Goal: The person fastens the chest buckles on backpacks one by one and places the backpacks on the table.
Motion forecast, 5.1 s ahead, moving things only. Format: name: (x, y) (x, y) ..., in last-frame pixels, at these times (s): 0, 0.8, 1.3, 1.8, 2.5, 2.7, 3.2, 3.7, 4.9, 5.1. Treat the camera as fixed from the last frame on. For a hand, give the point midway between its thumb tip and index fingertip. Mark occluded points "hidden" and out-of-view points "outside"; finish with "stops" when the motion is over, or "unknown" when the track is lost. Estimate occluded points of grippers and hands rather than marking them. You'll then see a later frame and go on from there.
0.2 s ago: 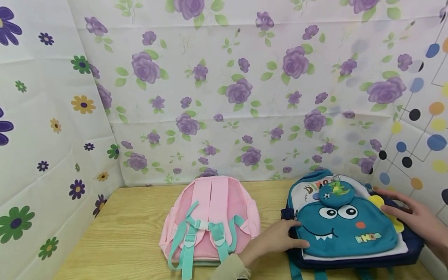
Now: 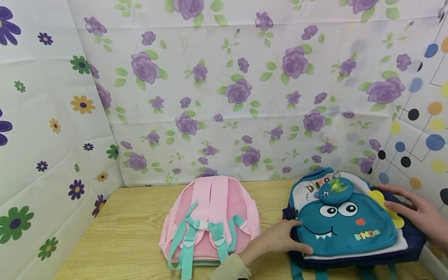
blue dinosaur backpack: (349, 219) (355, 212) (354, 210) (352, 208) (348, 205) (346, 205) (339, 205) (334, 204) (321, 210) (318, 211)
left hand: (303, 232) (309, 233) (317, 232) (322, 232) (333, 232) (336, 230) (321, 221) (295, 190) (271, 189) (268, 192)
right hand: (373, 190) (382, 177) (372, 177) (362, 177) (346, 175) (340, 174) (328, 174) (317, 175) (289, 200) (284, 206)

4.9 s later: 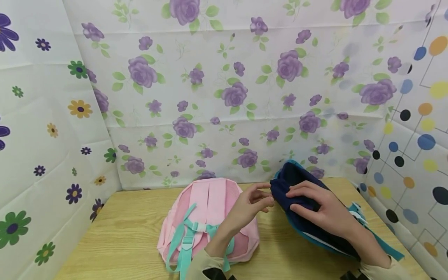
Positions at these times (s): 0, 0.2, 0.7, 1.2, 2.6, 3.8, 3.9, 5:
blue dinosaur backpack: (316, 209) (314, 211) (310, 215) (312, 217) (315, 221) stops
left hand: (268, 190) (264, 193) (259, 206) (261, 217) (272, 215) (297, 209) (299, 209) (333, 210)
right hand: (285, 200) (280, 206) (269, 221) (268, 235) (287, 232) (321, 218) (323, 218) (344, 216)

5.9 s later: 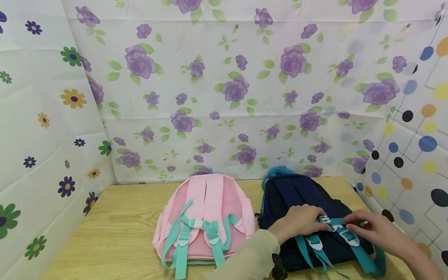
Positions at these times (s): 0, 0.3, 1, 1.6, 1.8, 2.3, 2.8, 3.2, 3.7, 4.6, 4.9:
left hand: (325, 221) (318, 222) (299, 220) (292, 218) (293, 217) (291, 218) (295, 221) (296, 221) (296, 219) (296, 215) (298, 215)
right hand: (338, 220) (334, 219) (326, 222) (323, 224) (321, 223) (315, 226) (315, 224) (315, 219) (316, 216) (307, 211) (308, 212)

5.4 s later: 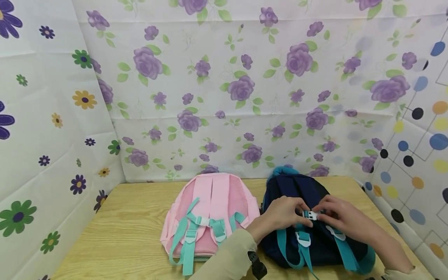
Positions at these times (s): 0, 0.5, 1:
left hand: (307, 215) (308, 215) (291, 206)

